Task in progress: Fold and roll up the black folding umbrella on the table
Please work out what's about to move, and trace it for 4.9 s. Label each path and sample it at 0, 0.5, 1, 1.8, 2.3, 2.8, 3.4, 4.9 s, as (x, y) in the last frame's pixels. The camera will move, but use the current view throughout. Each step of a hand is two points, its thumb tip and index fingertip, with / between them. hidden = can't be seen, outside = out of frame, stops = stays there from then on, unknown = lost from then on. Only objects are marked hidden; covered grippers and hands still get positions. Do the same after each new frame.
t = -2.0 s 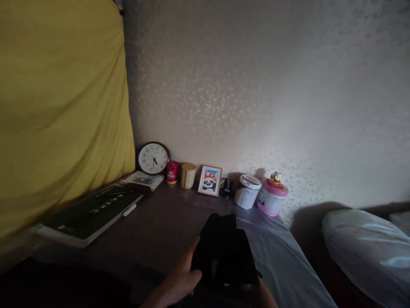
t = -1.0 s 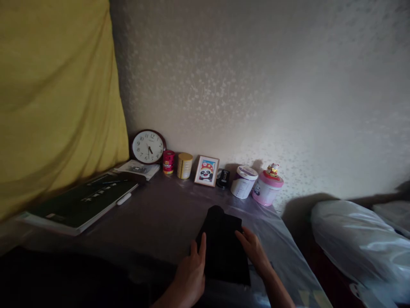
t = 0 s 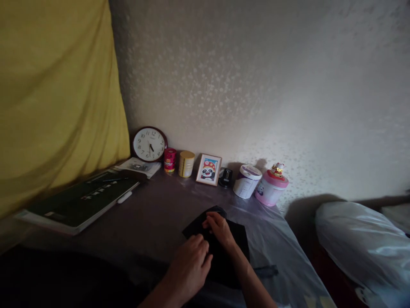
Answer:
left hand: (207, 254)/(208, 254) (199, 267)/(214, 242) (199, 266)/(211, 241) (196, 284)/(208, 239) (192, 287)/(205, 241) (193, 283)/(202, 247) (209, 258)/(210, 255) (207, 264)/(206, 239)
right hand: (207, 216)/(205, 215) (213, 219)/(207, 216) (209, 217)/(205, 223) (244, 238)/(242, 238) (229, 228)/(226, 228) (206, 220)/(208, 217) (200, 227)/(196, 225) (244, 236)/(240, 238)

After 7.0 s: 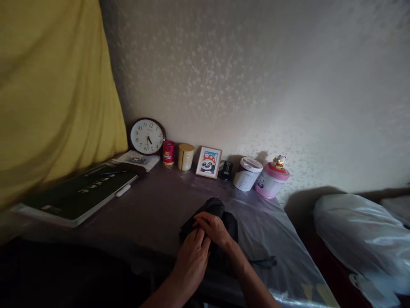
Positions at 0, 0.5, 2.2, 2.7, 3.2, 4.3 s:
black folding umbrella: (213, 239) (212, 239) (220, 238) (223, 237) (222, 237) (216, 237)
left hand: (204, 251)/(210, 239) (197, 257)/(211, 240) (193, 261)/(201, 219) (197, 254)/(199, 221) (199, 265)/(205, 227) (196, 271)/(204, 238)
right hand: (199, 218)/(193, 220) (210, 206)/(204, 205) (248, 222)/(243, 220) unknown

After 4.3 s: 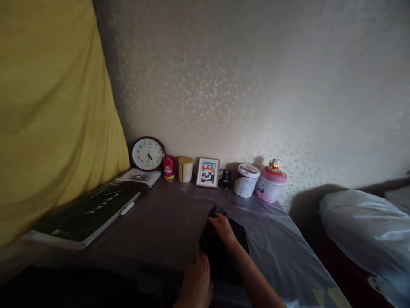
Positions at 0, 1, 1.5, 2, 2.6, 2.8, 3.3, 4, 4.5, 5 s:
left hand: (201, 283)/(207, 248) (206, 266)/(210, 242) (206, 268)/(206, 242) (208, 265)/(206, 241) (203, 281)/(203, 242) (200, 281)/(203, 242) (198, 282)/(204, 244) (201, 254)/(206, 253) (207, 259)/(210, 250) (208, 263)/(207, 240)
right hand: (209, 217)/(209, 215) (204, 233)/(198, 233) (210, 211)/(207, 217) (245, 223)/(242, 223) (240, 236)/(241, 238) (237, 235)/(238, 240) (212, 215)/(212, 219) (201, 229)/(197, 230) (204, 235)/(197, 235) (204, 221)/(203, 228)

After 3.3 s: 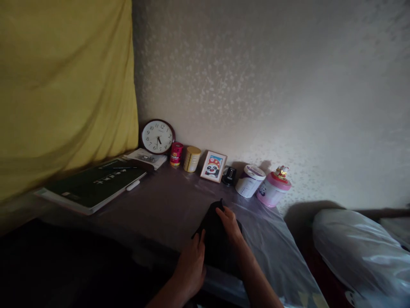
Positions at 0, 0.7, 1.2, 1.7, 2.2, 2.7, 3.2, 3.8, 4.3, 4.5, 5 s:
left hand: (196, 266)/(205, 233) (204, 241)/(207, 241) (207, 247)/(211, 240) (206, 250)/(207, 230) (206, 248)/(206, 227) (207, 251)/(203, 226) (200, 261)/(203, 227) (198, 262)/(204, 229) (199, 255)/(201, 236) (207, 249)/(208, 240) (206, 254)/(208, 229)
right hand: (216, 208)/(214, 211) (205, 218)/(200, 219) (207, 224)/(200, 223) (207, 212)/(204, 218) (230, 203)/(226, 204) (242, 232)/(239, 232) (234, 229)/(233, 228) (213, 209)/(214, 205) (206, 213)/(203, 209) (203, 217)/(197, 216) (208, 217)/(202, 216)

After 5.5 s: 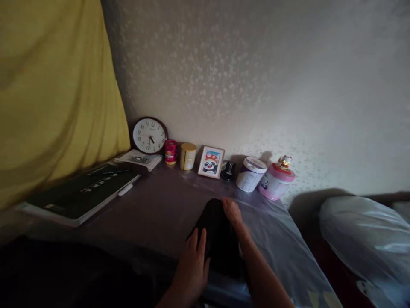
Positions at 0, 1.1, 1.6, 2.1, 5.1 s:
black folding umbrella: (217, 236) (212, 236) (210, 236) (210, 236) (230, 211)
left hand: (204, 256)/(205, 230) (199, 265)/(203, 230) (197, 264)/(203, 234) (197, 265)/(202, 230) (227, 252)/(223, 229)
right hand: (223, 199)/(219, 202) (220, 213)/(219, 215) (208, 210)/(210, 205) (203, 213)/(200, 209) (241, 197)/(240, 194)

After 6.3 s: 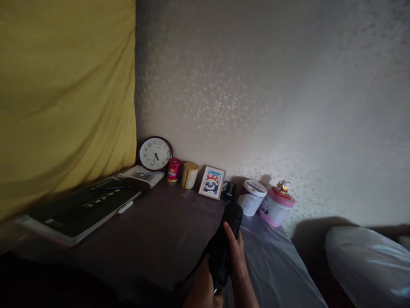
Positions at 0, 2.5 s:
right hand: (227, 223)/(228, 222) (227, 234)/(227, 232)

